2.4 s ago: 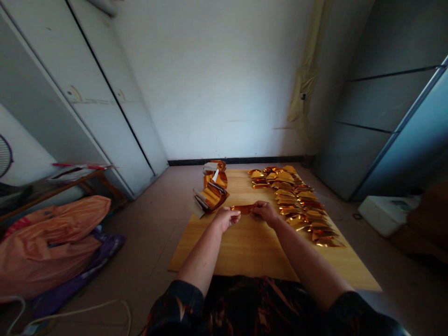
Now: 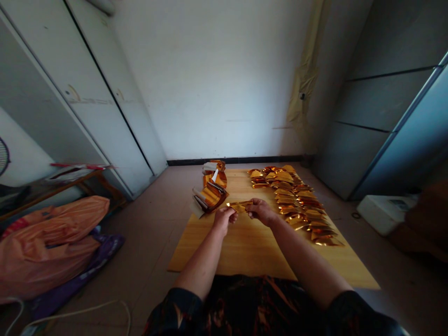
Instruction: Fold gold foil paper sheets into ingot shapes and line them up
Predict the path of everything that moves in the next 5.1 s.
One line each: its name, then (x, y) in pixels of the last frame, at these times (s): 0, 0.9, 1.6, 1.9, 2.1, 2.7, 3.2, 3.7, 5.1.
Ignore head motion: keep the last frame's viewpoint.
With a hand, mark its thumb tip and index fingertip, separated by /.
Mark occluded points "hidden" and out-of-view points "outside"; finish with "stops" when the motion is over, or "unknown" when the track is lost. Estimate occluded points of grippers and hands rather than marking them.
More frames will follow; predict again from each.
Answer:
left hand: (235, 210)/(235, 212) (239, 210)/(238, 211) (245, 215)/(240, 217) (246, 216)/(242, 215) (246, 219)/(242, 217) (239, 208)/(238, 214) (239, 210)/(236, 215) (238, 214)/(237, 216) (239, 217)/(237, 219)

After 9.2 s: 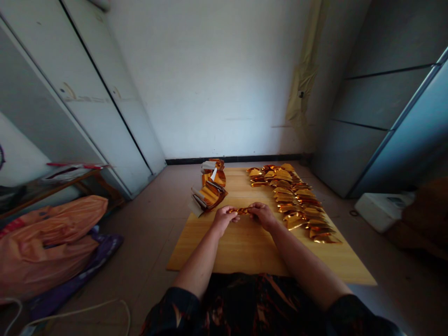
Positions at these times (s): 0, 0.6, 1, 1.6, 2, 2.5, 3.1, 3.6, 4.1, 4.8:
right hand: (248, 210)/(250, 210) (248, 208)/(250, 209) (249, 209)/(249, 209) (251, 214)/(246, 212) (250, 215)/(245, 209) (250, 212)/(247, 214) (251, 211)/(249, 213) (251, 213)/(248, 212) (252, 214)/(247, 208) (244, 206)/(246, 202)

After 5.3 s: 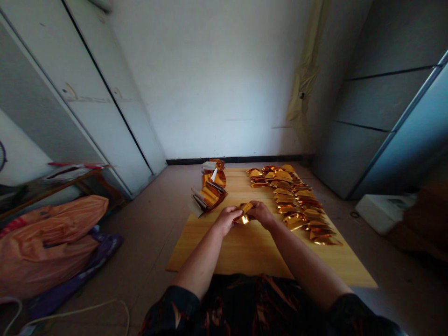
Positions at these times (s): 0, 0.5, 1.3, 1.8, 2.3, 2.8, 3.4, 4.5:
gold foil paper sheet: (244, 213) (240, 213) (239, 211) (241, 205) (243, 202) (241, 200) (241, 218) (240, 216)
left hand: (244, 210)/(242, 211) (234, 207)/(228, 205) (231, 209)/(231, 199) (235, 201)/(233, 199) unknown
right hand: (244, 212)/(245, 210) (248, 212)/(251, 211) (249, 214)/(248, 208) (252, 199)/(254, 200) (254, 204)/(262, 205) (255, 208)/(253, 210) (253, 227)/(248, 229) (245, 213)/(248, 213)

